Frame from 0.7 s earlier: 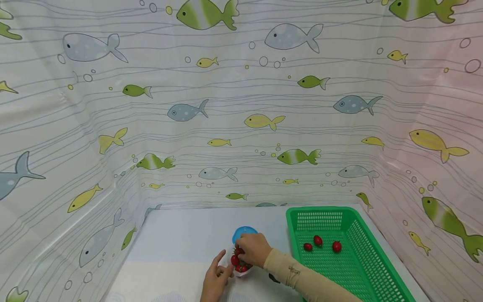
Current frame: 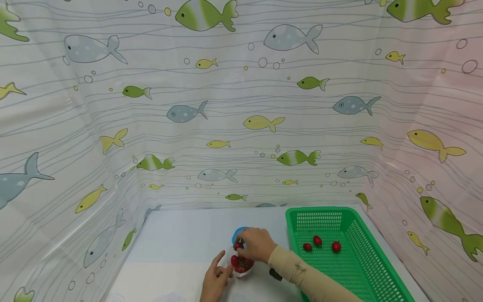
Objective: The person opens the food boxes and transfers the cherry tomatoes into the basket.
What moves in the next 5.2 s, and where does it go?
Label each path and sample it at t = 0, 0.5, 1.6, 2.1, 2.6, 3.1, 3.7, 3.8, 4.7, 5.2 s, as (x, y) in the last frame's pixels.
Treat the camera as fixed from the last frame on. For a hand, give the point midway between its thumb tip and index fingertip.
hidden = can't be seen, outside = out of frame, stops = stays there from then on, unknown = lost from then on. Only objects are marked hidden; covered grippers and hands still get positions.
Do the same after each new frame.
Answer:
red cherry tomato: (238, 246) (242, 233) (271, 222) (289, 220) (302, 225) (308, 232) (310, 241) stops
right hand: (232, 249) (235, 235) (266, 225) (283, 223) (296, 227) (303, 235) (305, 234) (303, 232) (269, 228) (252, 234)

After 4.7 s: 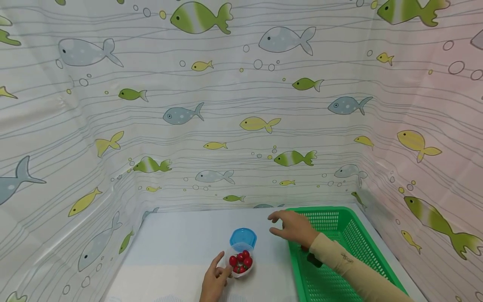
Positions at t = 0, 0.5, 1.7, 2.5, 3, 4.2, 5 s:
red cherry tomato: (245, 254) (245, 254) (246, 255) (247, 254) (248, 247) (280, 219) (315, 232)
right hand: (265, 227) (248, 234) (240, 266) (240, 266) (240, 255) (276, 221) (309, 235)

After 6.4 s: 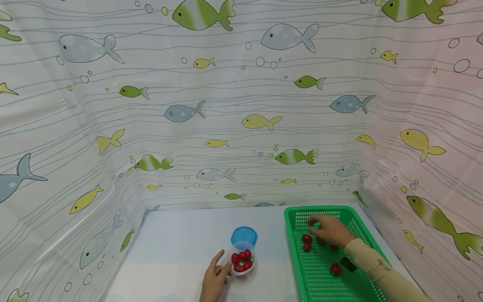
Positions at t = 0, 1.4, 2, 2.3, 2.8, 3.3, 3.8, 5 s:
right hand: (303, 228) (247, 234) (232, 244) (231, 253) (231, 266) (231, 273) (232, 274) (233, 263)

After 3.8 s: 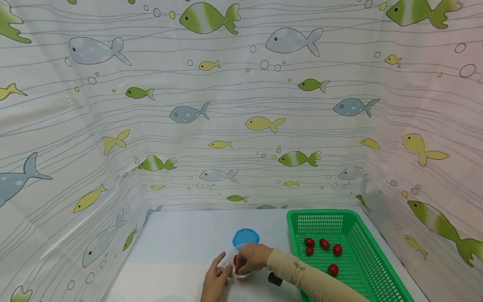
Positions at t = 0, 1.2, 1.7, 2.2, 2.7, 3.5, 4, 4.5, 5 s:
red cherry tomato: (242, 263) (244, 258) (251, 248) (264, 240) (274, 234) (295, 228) (302, 237) (307, 249) (308, 259)
right hand: (234, 275) (235, 265) (242, 254) (255, 242) (268, 235) (288, 226) (295, 236) (300, 245) (303, 256)

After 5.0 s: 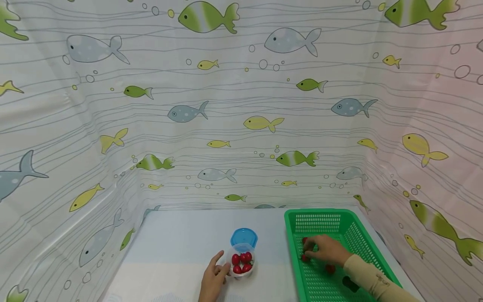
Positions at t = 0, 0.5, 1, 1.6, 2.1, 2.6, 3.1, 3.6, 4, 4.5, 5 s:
red cherry tomato: (237, 269) (237, 269) (237, 269) (237, 269) (237, 269) (237, 269) (237, 267) (237, 266) (239, 261) (240, 252) (249, 242)
right hand: (301, 255) (290, 236) (266, 238) (242, 252) (234, 262) (231, 269) (230, 272) (229, 272) (229, 265) (234, 256) (243, 245)

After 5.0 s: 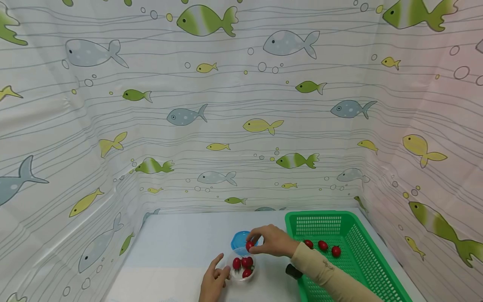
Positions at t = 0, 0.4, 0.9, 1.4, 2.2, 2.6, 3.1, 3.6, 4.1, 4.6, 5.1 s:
red cherry tomato: (250, 246) (258, 244) (281, 229) (306, 232) (318, 251) stops
right hand: (243, 249) (252, 247) (275, 232) (302, 234) (316, 252) (316, 251) (306, 239) (281, 232) (253, 239) (235, 258) (229, 267)

